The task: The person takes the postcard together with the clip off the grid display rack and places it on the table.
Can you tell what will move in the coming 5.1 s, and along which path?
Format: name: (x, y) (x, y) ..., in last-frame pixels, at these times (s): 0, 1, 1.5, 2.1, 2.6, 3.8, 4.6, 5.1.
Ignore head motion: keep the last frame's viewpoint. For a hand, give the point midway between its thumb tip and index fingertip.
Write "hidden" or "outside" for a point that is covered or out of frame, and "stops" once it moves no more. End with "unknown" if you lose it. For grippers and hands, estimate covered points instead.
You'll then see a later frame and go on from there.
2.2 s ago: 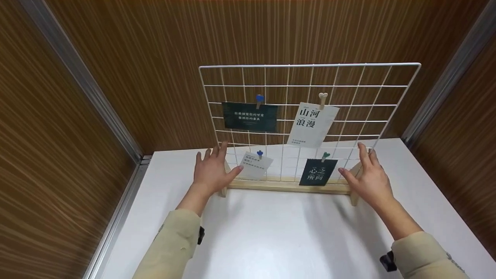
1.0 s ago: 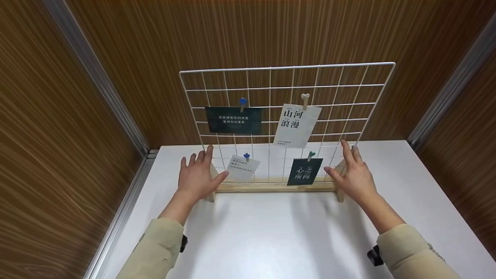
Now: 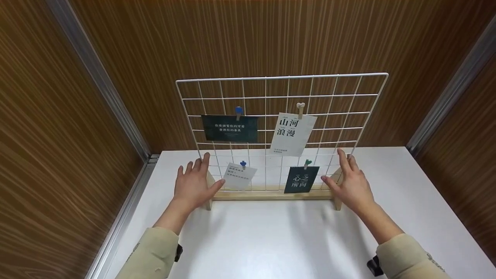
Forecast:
left hand: (220, 165) (221, 165) (221, 164) (221, 161) (215, 141) (210, 123) stops
right hand: (335, 161) (336, 161) (338, 159) (341, 160) (345, 151) (291, 126) (254, 110) (242, 105)

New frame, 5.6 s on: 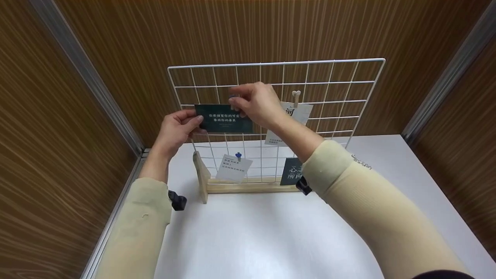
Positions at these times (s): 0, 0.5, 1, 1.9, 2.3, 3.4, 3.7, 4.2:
wide dark green postcard: (224, 119) (224, 119) (223, 118) (224, 118) (223, 119) (223, 118) (220, 119) (214, 124)
wooden clip with round blue top: (233, 103) (233, 102) (233, 103) hidden hidden (242, 105) (258, 114) (280, 122)
left hand: (207, 115) (207, 115) (206, 116) (206, 115) (206, 115) (207, 115) (202, 114) (195, 119)
right hand: (233, 94) (232, 96) (232, 97) (232, 97) (234, 98) (247, 100) (263, 108) (287, 119)

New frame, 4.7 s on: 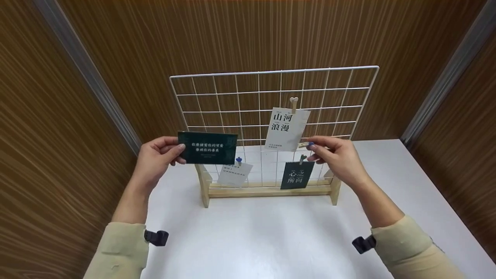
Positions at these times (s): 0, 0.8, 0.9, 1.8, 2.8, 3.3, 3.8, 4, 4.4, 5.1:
wide dark green postcard: (208, 148) (213, 181) (213, 182) (210, 204) (199, 216) (199, 216) (200, 217) stops
wooden clip with round blue top: (306, 145) (334, 175) (336, 179) (348, 199) (350, 209) (346, 212) stops
left hand: (187, 141) (186, 175) (186, 178) (184, 202) (179, 214) stops
right hand: (313, 142) (342, 174) (345, 177) (354, 197) (358, 208) (354, 211) stops

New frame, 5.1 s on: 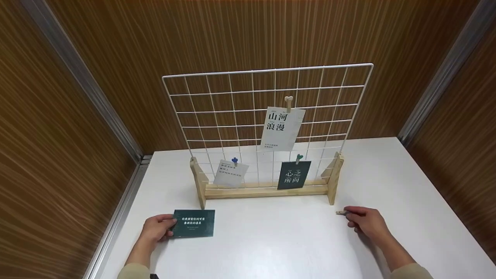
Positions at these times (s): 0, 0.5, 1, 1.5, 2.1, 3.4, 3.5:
left hand: (178, 217) (177, 216) (175, 215) (173, 210) (185, 186) (264, 126) (266, 124)
right hand: (350, 211) (351, 210) (351, 210) (351, 209) (357, 193) (316, 114) (311, 109)

